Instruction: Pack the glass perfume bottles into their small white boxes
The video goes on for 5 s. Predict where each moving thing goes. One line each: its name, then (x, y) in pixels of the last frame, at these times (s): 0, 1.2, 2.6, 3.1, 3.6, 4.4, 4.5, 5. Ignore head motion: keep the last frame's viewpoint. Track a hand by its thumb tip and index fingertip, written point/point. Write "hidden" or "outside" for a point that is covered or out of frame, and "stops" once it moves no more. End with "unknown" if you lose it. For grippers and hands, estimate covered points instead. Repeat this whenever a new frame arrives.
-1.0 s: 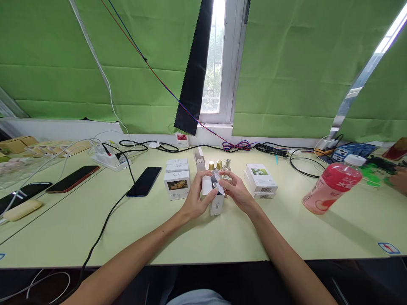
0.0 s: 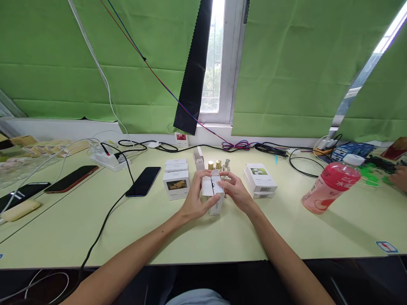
left hand: (219, 194)/(212, 177) (215, 188)/(212, 179) (213, 188)/(217, 179) (215, 189)/(211, 165) (216, 189)/(219, 171) (210, 185)/(223, 177) (209, 184)/(223, 178) (208, 183)/(221, 181)
right hand: (218, 182)/(219, 177) (217, 181)/(217, 178) (217, 179)/(221, 182) (219, 179)/(226, 183) (221, 177)/(228, 183) (225, 177)/(223, 175) stops

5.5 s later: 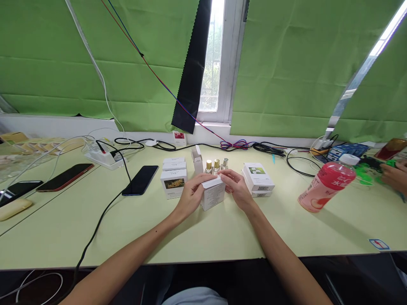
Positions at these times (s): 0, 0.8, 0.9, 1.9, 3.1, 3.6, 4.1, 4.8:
white perfume box with green flower picture: (214, 192) (214, 192) (214, 193) (214, 192) (214, 193) (213, 190) (218, 192) (204, 187)
left hand: (207, 181)/(218, 179) (212, 184)/(217, 179) (212, 183)/(217, 179) (209, 181)/(216, 177) (209, 183)/(216, 178) (217, 194)/(219, 182) (223, 209)/(231, 192) (218, 192)/(220, 179)
right hand: (221, 176)/(218, 175) (221, 174)/(217, 175) (220, 175)/(217, 175) (220, 177)/(218, 176) (220, 179)/(218, 177) (220, 173)/(219, 176) (224, 170)/(213, 177) (227, 169)/(210, 178)

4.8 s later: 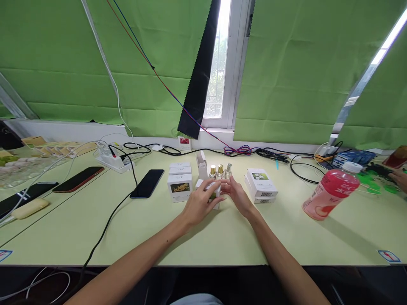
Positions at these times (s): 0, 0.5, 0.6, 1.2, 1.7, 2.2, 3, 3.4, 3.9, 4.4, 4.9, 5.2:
left hand: (222, 197)/(224, 183) (218, 193)/(219, 182) (217, 192)/(218, 181) (211, 187)/(215, 176) (214, 189)/(216, 177) (158, 164)/(160, 156) (158, 175)/(158, 172) (223, 204)/(227, 207) (226, 210)/(224, 216) (227, 210)/(230, 212) stops
right hand: (231, 174)/(215, 182) (224, 177)/(212, 187) (223, 178)/(212, 188) (223, 180)/(214, 182) (225, 177)/(216, 181) (231, 176)/(223, 184) (230, 177)/(223, 186) (229, 178)/(225, 188) (234, 179)/(230, 182) (257, 177)/(262, 169) (253, 181)/(261, 171) (254, 180)/(262, 171)

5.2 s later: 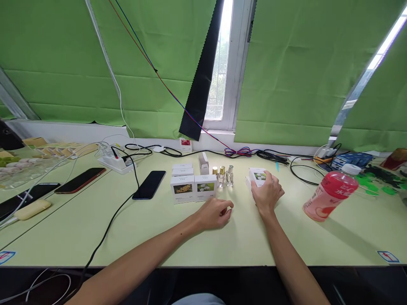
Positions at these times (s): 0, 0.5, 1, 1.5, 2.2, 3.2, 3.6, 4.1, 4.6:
white perfume box with green flower picture: (258, 178) (247, 172) (229, 176) (222, 183) (235, 209) (238, 212) (236, 207) (231, 209) (226, 224)
left hand: (229, 212)/(233, 213) (233, 205)/(235, 200) (221, 187)/(212, 170) (221, 186)/(214, 179) (231, 211)/(237, 196) (233, 211)/(241, 205) (228, 207)/(240, 201) (225, 196)/(232, 198) (231, 203)/(234, 206)
right hand: (255, 181)/(263, 172) (242, 176)/(254, 165) (226, 187)/(240, 168) (222, 195)/(230, 172) (237, 175)/(233, 164) (237, 183)/(235, 166) (239, 178)/(236, 166) (233, 179)/(235, 167) (232, 178)/(235, 168)

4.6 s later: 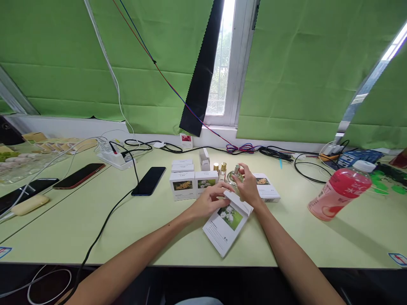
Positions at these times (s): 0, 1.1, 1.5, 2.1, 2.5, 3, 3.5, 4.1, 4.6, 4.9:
white perfume box with green flower picture: (227, 223) (230, 233) (230, 236) (231, 245) (231, 227) (230, 226) (228, 222) (230, 213) (231, 210) (231, 206)
left hand: (233, 200)/(235, 204) (228, 207)/(238, 210) (228, 210)/(236, 216) (237, 221)/(244, 219) (226, 204)/(229, 209) (225, 202)/(239, 202) (222, 205)/(233, 211) (232, 213)/(241, 206) (232, 223)/(241, 206) (234, 218)/(240, 201)

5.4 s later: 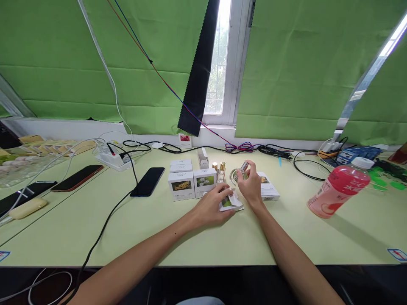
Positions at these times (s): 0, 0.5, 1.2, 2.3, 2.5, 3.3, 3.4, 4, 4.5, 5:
round glass perfume bottle with silver cap: (238, 175) (238, 178) (240, 182) (238, 186) (238, 186) (237, 187) stops
left hand: (234, 212)/(236, 196) (236, 207)/(233, 193) (237, 205)/(233, 193) (234, 208)/(235, 192) (233, 210)/(235, 195) (235, 205)/(234, 194) stops
right hand: (239, 170)/(244, 162) (240, 172)/(245, 166) (242, 172)/(246, 170) (239, 175)/(244, 173) (239, 175)/(245, 174) (237, 175)/(245, 176) (237, 176)/(245, 176) (234, 178)/(242, 178) stops

